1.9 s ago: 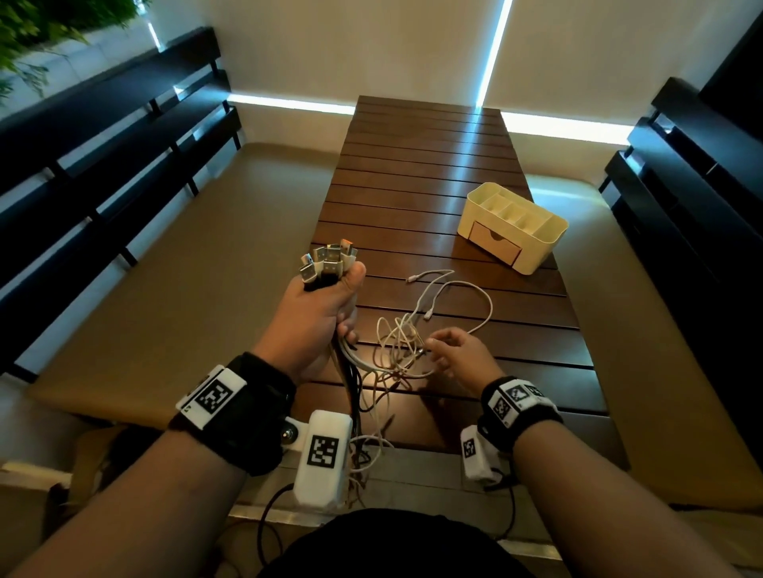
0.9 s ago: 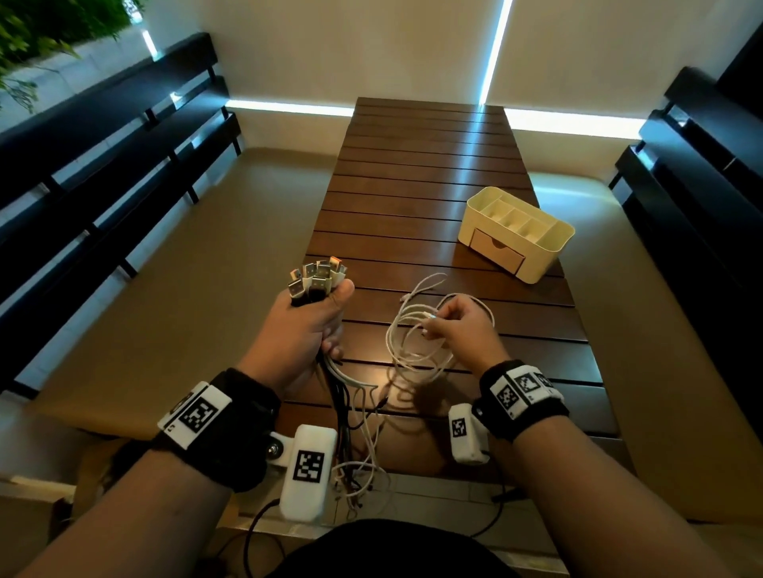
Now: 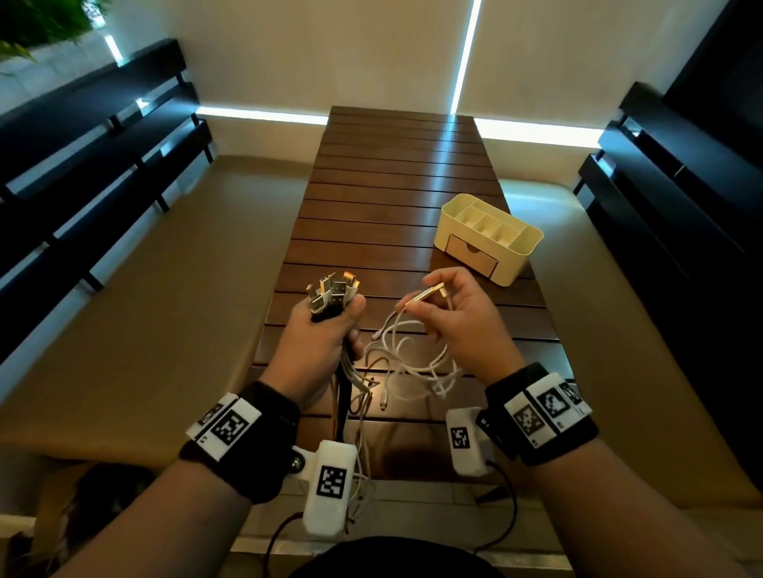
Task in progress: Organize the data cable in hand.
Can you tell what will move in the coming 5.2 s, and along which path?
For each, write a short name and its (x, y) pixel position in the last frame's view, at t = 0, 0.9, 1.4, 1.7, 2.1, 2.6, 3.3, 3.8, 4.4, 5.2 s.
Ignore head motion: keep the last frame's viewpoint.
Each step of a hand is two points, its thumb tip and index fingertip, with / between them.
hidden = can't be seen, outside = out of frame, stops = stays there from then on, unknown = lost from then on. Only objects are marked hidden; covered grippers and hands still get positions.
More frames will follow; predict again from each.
bundle of black and white data cables: (352, 364) (355, 359) (347, 353) (352, 357) (347, 364) (304, 346) (314, 363) (264, 368) (239, 347) (255, 374)
left hand: (361, 298)/(360, 304) (381, 309)/(381, 310) (345, 282)/(345, 283) (347, 284)/(355, 292) (349, 285)/(353, 292) (289, 255)/(291, 272) (306, 265)/(301, 287) (243, 257)/(245, 274) (195, 229)/(203, 254) (229, 271)/(226, 292)
right hand: (410, 303)/(425, 284) (381, 308)/(375, 309) (443, 276)/(431, 288) (466, 270)/(420, 303) (371, 348)/(372, 356) (504, 319)/(493, 324) (404, 345)/(399, 325) (367, 421)/(373, 428) (418, 474)/(429, 503) (372, 540)/(388, 556)

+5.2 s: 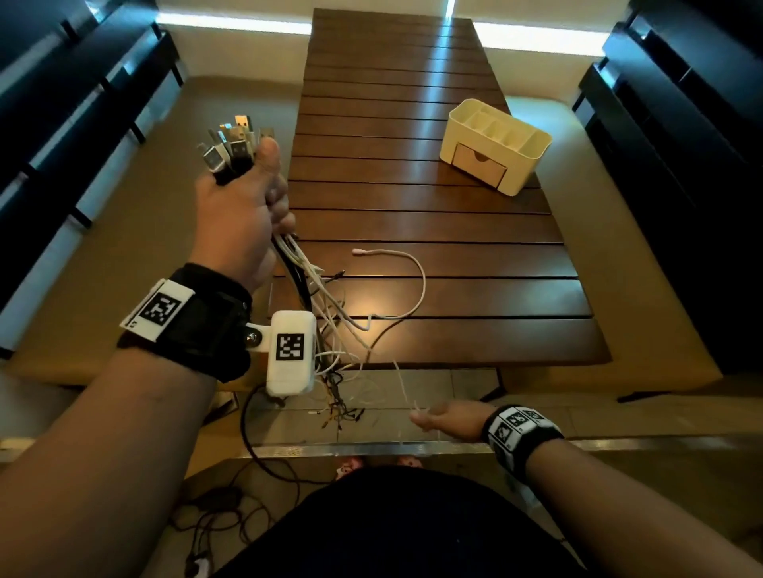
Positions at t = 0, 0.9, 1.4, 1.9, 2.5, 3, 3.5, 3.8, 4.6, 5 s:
bundle of black and white data cables: (296, 262) (298, 272) (283, 278) (302, 260) (395, 306) (420, 329) (416, 331) (425, 327) (390, 326) (356, 331)
left hand: (274, 141)/(272, 165) (286, 150)/(281, 174) (275, 159)/(267, 177) (286, 126)/(268, 151) (414, 210)/(409, 232) (434, 243)/(421, 263) (440, 248)/(434, 268) (442, 249)/(435, 267) (389, 247)/(385, 265) (372, 251)/(368, 258)
right hand: (407, 408)/(418, 426) (467, 390)/(464, 399) (503, 408)/(501, 414) (514, 412)/(516, 416) (416, 374)/(407, 371) (443, 380)/(440, 322) (428, 385)/(420, 334) (411, 380)/(406, 306) (432, 311)/(415, 292) (380, 261)/(373, 258)

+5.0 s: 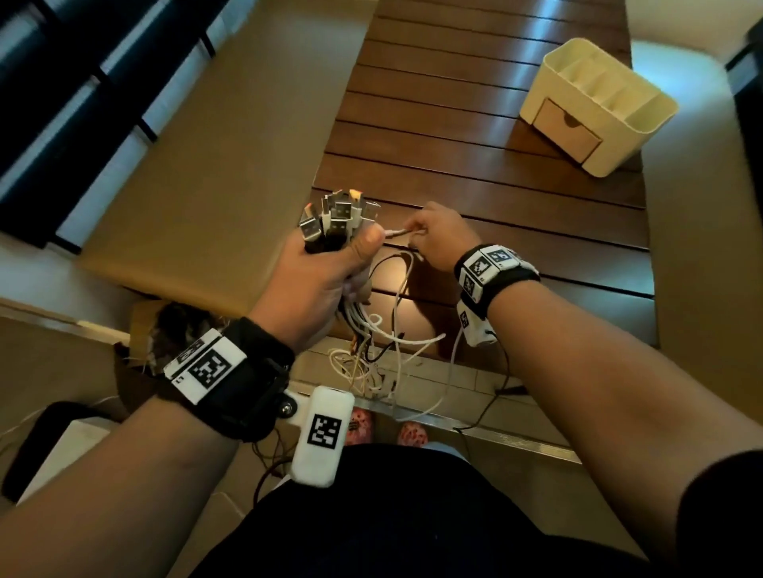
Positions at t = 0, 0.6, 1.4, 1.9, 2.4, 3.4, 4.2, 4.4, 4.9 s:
bundle of black and white data cables: (360, 310) (340, 307) (316, 292) (314, 291) (377, 285) (399, 285) (351, 261) (369, 277) (388, 286)
left hand: (377, 230)/(375, 237) (358, 227)/(354, 224) (331, 193)/(324, 198) (314, 190)/(316, 194) (406, 200)/(404, 215) (430, 199)/(426, 209) (375, 161)/(376, 139) (401, 172)/(405, 188) (453, 219)/(446, 218)
right hand: (412, 231)/(405, 227) (474, 190)/(471, 194) (514, 289)/(518, 290) (493, 250)/(487, 249) (432, 235)/(432, 224) (421, 232)/(425, 222) (470, 270)/(465, 288) (488, 229)/(478, 245) (464, 224)/(459, 230)

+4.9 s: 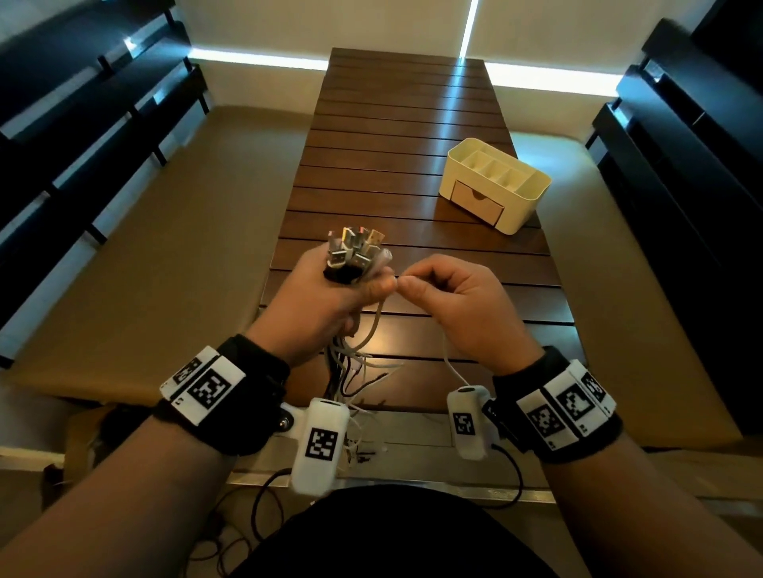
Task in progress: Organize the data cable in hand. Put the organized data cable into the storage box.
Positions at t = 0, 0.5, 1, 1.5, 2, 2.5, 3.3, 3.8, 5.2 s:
bundle of black and white data cables: (348, 340) (285, 333) (253, 315) (275, 339) (345, 383) (245, 336) (327, 340) (368, 313) (393, 233)
left hand: (392, 279)/(387, 279) (307, 248)/(305, 243) (237, 203)/(227, 198) (283, 235)/(275, 231) (397, 328)/(387, 317) (263, 243)/(257, 238) (337, 228)/(332, 230) (399, 229)/(412, 230) (454, 200)/(439, 216)
right hand: (402, 282)/(398, 287) (438, 340)/(440, 349) (440, 418)/(462, 448) (444, 403)/(465, 440) (387, 345)/(386, 367) (439, 362)/(438, 382) (359, 358)/(333, 327) (350, 195)/(327, 169) (447, 175)/(438, 63)

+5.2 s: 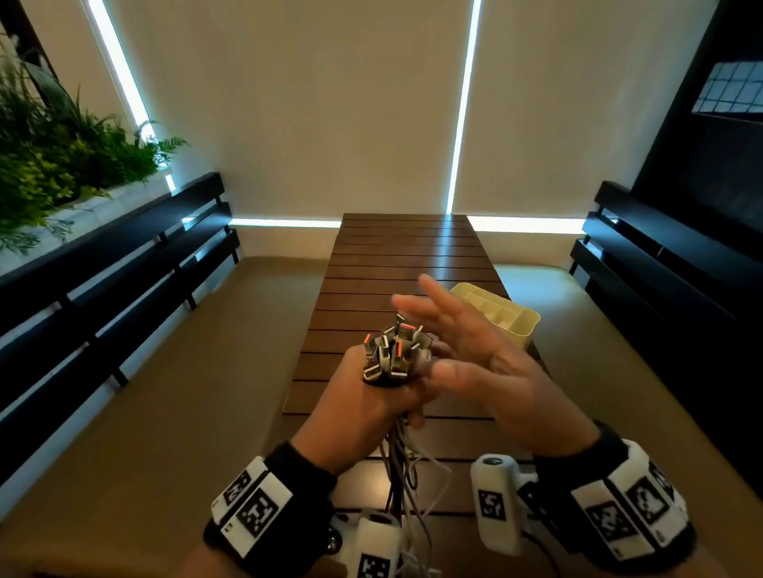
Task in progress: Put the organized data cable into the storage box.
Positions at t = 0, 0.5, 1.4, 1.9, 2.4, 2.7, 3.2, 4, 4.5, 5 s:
bundle of black and white data cables: (397, 411) (396, 442) (390, 445) (387, 435) (389, 405) (379, 407) (390, 424) (386, 425) (379, 430) (381, 431)
left hand: (446, 380)/(433, 397) (437, 411)/(436, 397) (439, 413)/(430, 393) (431, 382)/(416, 375) (434, 376)/(428, 350) (405, 331)/(398, 359) (435, 374)/(422, 380) (431, 384)/(422, 377) (421, 379)/(408, 382) (428, 372)/(406, 379)
right hand: (436, 370)/(422, 284) (395, 374)/(366, 342) (410, 346)/(383, 324) (408, 388)/(407, 304) (385, 383)/(374, 375) (392, 419)/(375, 348) (420, 320)/(409, 307) (410, 317)/(374, 307) (375, 332)/(352, 302) (418, 335)/(397, 273)

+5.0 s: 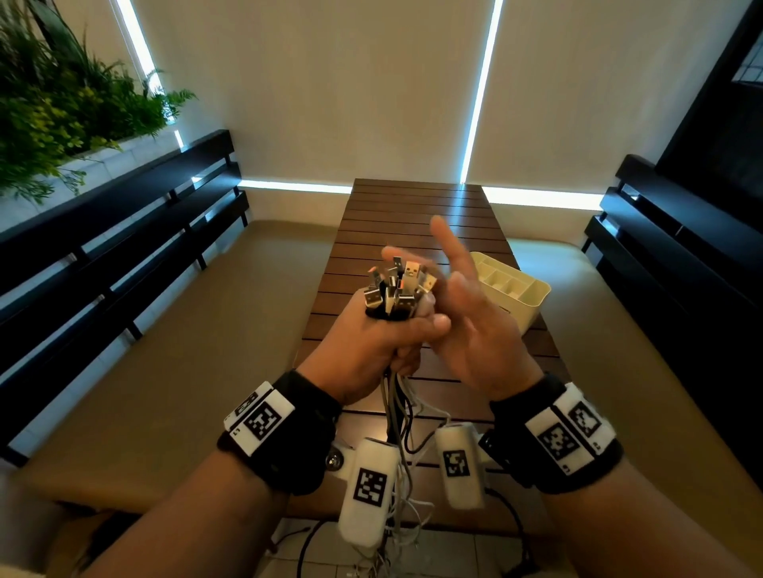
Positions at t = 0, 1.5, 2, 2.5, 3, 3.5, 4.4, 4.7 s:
bundle of black and white data cables: (396, 375) (430, 363) (423, 340) (398, 326) (374, 337) (369, 345) (372, 343) (379, 354)
left hand: (445, 323)/(423, 328) (428, 323)/(423, 344) (430, 322)/(415, 324) (391, 292)/(375, 289) (363, 288)/(347, 282) (345, 291)/(333, 295) (354, 292)/(348, 292) (373, 314)/(370, 326)
right hand: (441, 281)/(418, 224) (422, 354)/(434, 318) (413, 342)/(418, 319) (437, 320)/(434, 323) (442, 358)/(442, 371) (435, 381)/(430, 363) (390, 361)/(397, 369) (394, 357)/(398, 355)

